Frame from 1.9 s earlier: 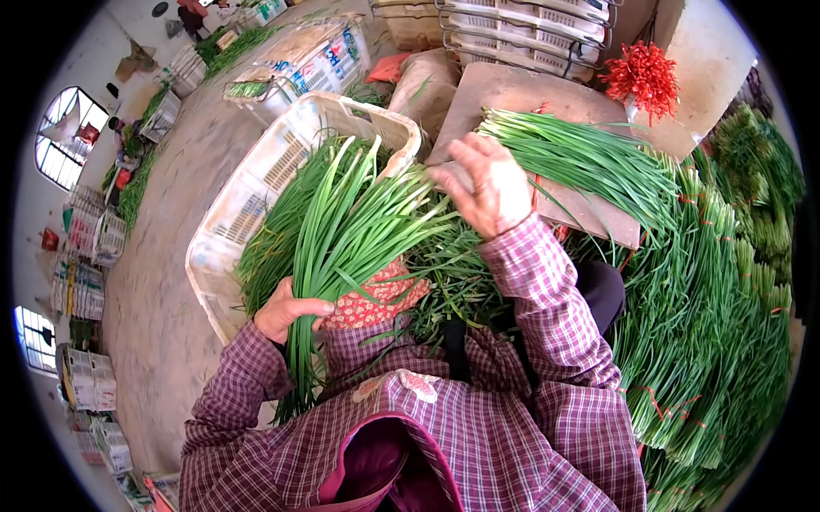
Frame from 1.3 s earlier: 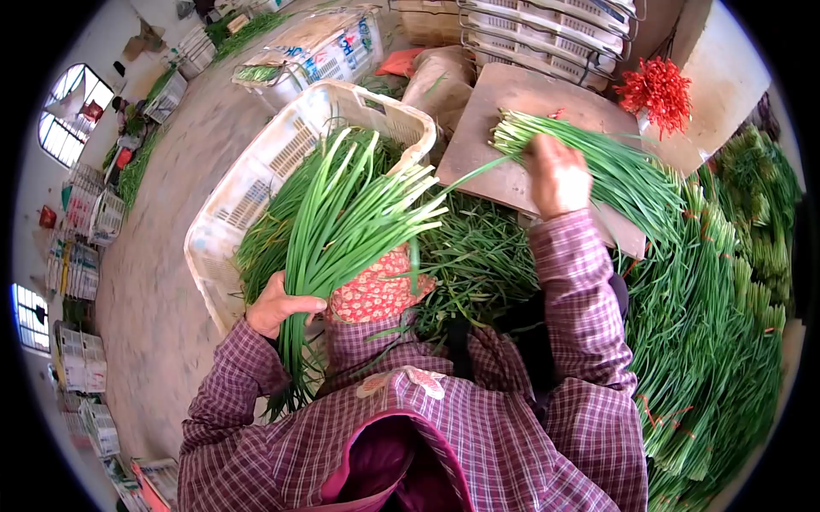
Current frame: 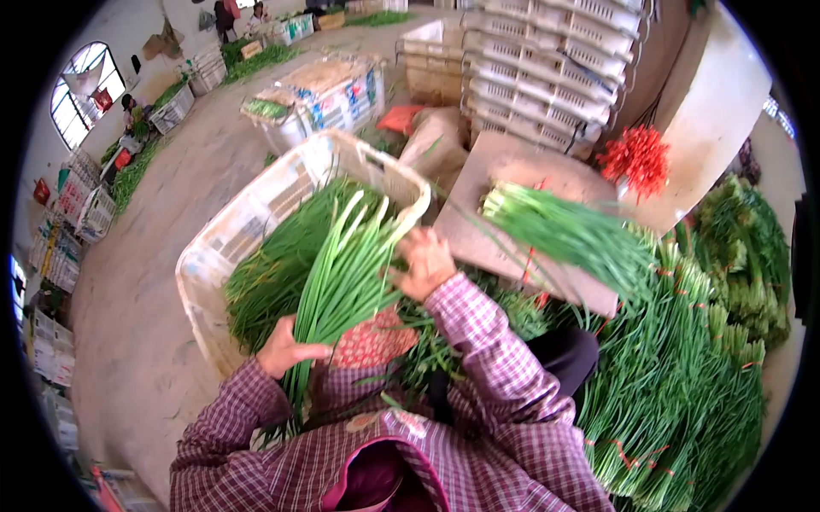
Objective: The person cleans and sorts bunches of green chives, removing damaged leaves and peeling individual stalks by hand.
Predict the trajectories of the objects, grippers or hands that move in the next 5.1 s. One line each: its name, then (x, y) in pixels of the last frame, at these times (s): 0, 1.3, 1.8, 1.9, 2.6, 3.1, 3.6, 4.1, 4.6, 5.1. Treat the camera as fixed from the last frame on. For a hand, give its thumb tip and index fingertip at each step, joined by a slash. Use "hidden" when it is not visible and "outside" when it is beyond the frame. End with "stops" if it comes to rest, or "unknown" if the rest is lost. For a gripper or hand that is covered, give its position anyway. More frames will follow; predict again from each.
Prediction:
bunch of green chives: (340, 282) (384, 296) (373, 286) (367, 289) (361, 292) (318, 315) (323, 264) (389, 294) (384, 244) (413, 293)
left hand: (329, 354)/(331, 332) (356, 361)/(372, 330) (341, 354)/(359, 335) (338, 352)/(358, 333) (334, 349)/(356, 335) (299, 372)/(312, 360) (310, 345)/(321, 323) (364, 372)/(371, 342) (383, 311)/(389, 301) (351, 355)/(393, 307)
right hand: (383, 275)/(393, 247) (440, 267)/(442, 259) (453, 273)/(456, 272) (457, 268)/(450, 265) (451, 259)/(442, 251) (607, 254)/(608, 260) (456, 289)/(461, 269) (542, 231)/(530, 214) (470, 283)/(457, 239) (408, 281)/(389, 263)

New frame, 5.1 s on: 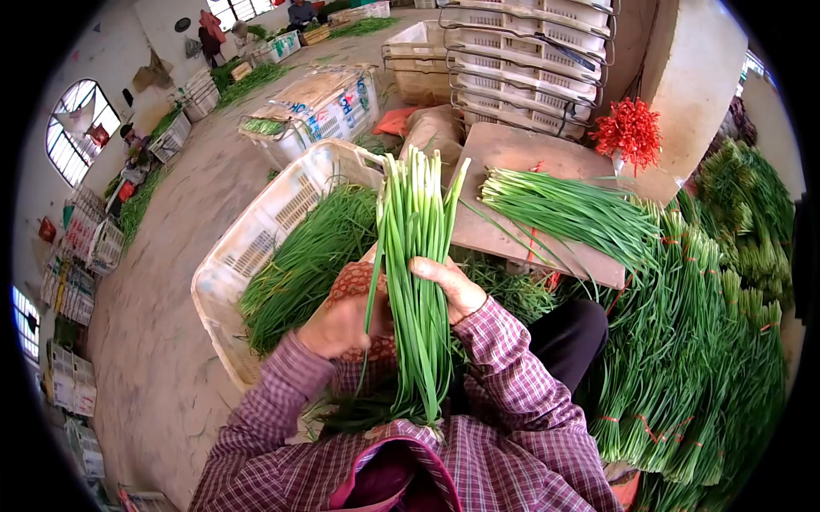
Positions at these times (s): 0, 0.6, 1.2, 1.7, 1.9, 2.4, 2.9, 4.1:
bunch of green chives: (418, 275) (378, 290) (368, 282) (373, 295) (372, 303) (403, 300) (417, 319) (322, 276)
left hand: (364, 339)/(402, 293) (357, 222)/(384, 196) (347, 209)/(365, 186) (347, 218)/(363, 199) (343, 226)/(357, 209) (394, 234)/(425, 219) (418, 259)/(433, 247) (430, 330)/(422, 329)
right hand: (411, 262)/(393, 250) (387, 279)/(396, 242) (445, 263)/(444, 265) (511, 416)/(519, 410) (749, 406)/(718, 426) (361, 177)/(352, 150) (368, 215)/(356, 172) (456, 276)/(450, 262)

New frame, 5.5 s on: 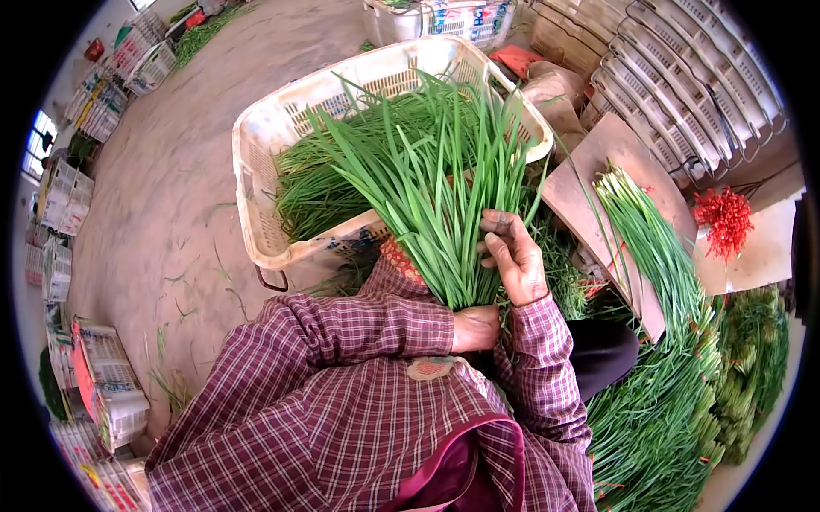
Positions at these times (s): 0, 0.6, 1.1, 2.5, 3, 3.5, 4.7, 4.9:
bunch of green chives: (442, 211) (438, 173) (444, 181) (505, 97) (503, 111) (492, 110) (646, 221) (637, 225)
right hand: (489, 238)/(487, 216) (397, 226)/(415, 216) (403, 224)/(408, 216) (675, 225)/(672, 216) (626, 200)/(627, 191) (690, 245)/(697, 216) (646, 218)/(666, 182) (644, 217)/(659, 193)

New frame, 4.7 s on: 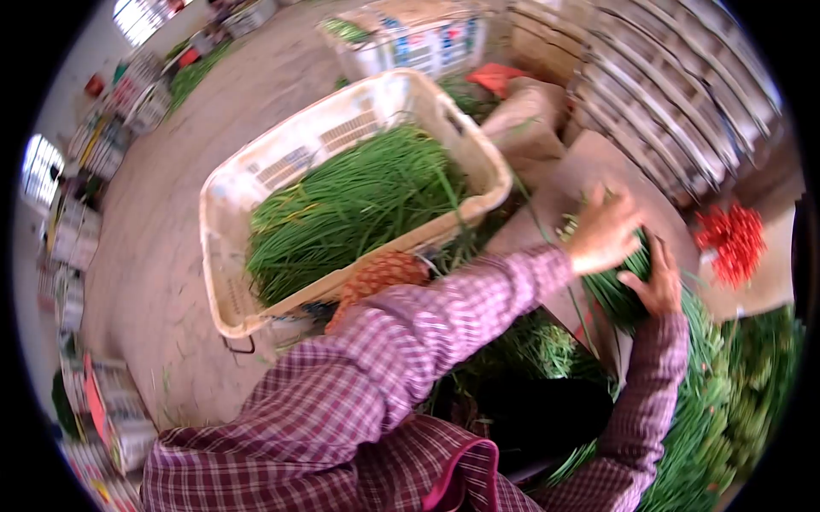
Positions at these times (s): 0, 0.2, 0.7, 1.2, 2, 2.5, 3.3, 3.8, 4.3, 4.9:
bunch of chives with yellowed leaves: hidden hidden hidden (286, 195) (305, 188) (299, 161) (311, 145) (377, 56) (369, 204) (394, 302)
left hand: (637, 233)/(640, 201) (626, 250)/(632, 216) (225, 216)/(204, 197) (215, 226)/(195, 213) (216, 228)/(196, 210) (259, 237)/(240, 203) (315, 150)/(315, 138) (309, 65)/(292, 6) (264, 209)/(335, 201) (359, 375)/(383, 346)
right hand: (621, 270)/(649, 221) (622, 265)/(643, 231) (329, 216)/(323, 177) (267, 224)/(268, 193) (283, 221)/(280, 193) (281, 181)/(292, 148) (305, 155)/(311, 127) (360, 43)/(373, 34) (403, 206)/(371, 162) (509, 365)/(479, 295)

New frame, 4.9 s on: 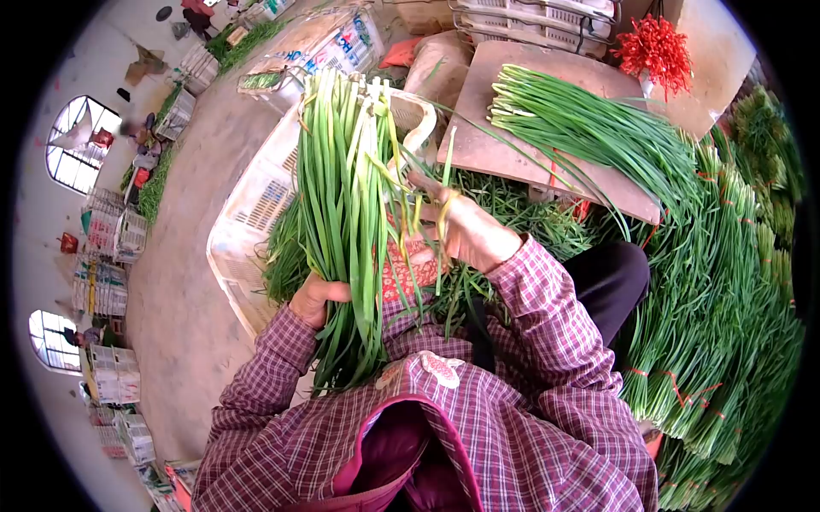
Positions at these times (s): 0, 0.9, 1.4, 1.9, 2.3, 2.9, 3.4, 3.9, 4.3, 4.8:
bunch of chives with yellowed leaves: (346, 211) (340, 221) (317, 218) (362, 218) (358, 222) (354, 195) (365, 191) (364, 194) (345, 192) (351, 198)
left hand: (347, 290)/(365, 265) (327, 309)/(335, 266) (307, 295)/(300, 253) (335, 257)/(331, 220) (337, 252)/(331, 207) (343, 256)/(334, 219) (350, 261)/(341, 222) (354, 260)/(344, 222) (344, 258)/(340, 225) (355, 266)/(349, 233)
right hand: (438, 188)/(408, 173) (494, 196)/(499, 181) (571, 217)/(566, 189) (407, 204)/(395, 127) (410, 146)/(405, 147) (569, 215)/(576, 206) (455, 135)/(458, 127) (432, 155)/(439, 157) (504, 198)/(499, 184) (351, 210)/(366, 195)

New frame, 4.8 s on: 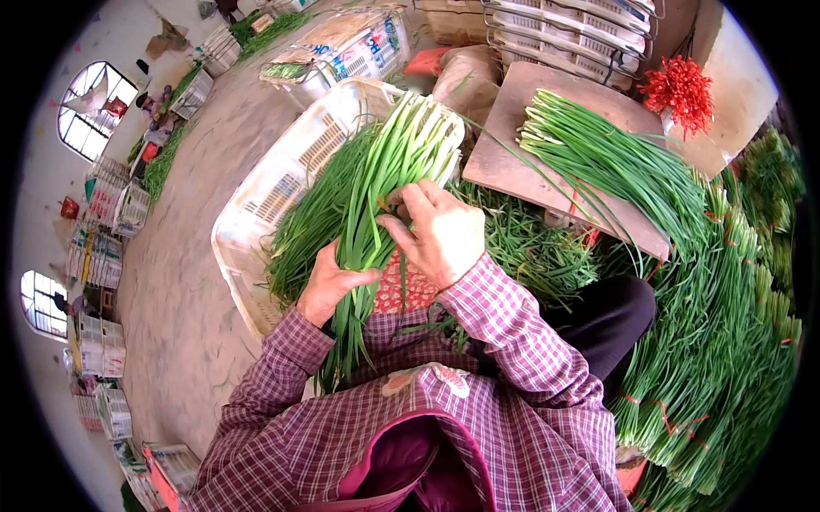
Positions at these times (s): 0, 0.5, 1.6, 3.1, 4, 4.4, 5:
bunch of chives with yellowed leaves: (381, 205) (374, 204) (384, 203) (387, 199) (388, 184) (383, 203) (383, 215)
left hand: (377, 274)/(374, 239) (377, 274)/(369, 235) (377, 269)/(360, 229) (370, 281)/(366, 243) (362, 258)/(346, 209) (349, 243)/(338, 205) (345, 242)/(344, 200)
right hand: (387, 219)/(405, 207) (423, 332)/(424, 310) (505, 262)/(522, 252) (534, 157)/(519, 163) (494, 177)/(504, 173) (619, 184)/(621, 181) (528, 181)/(539, 188)

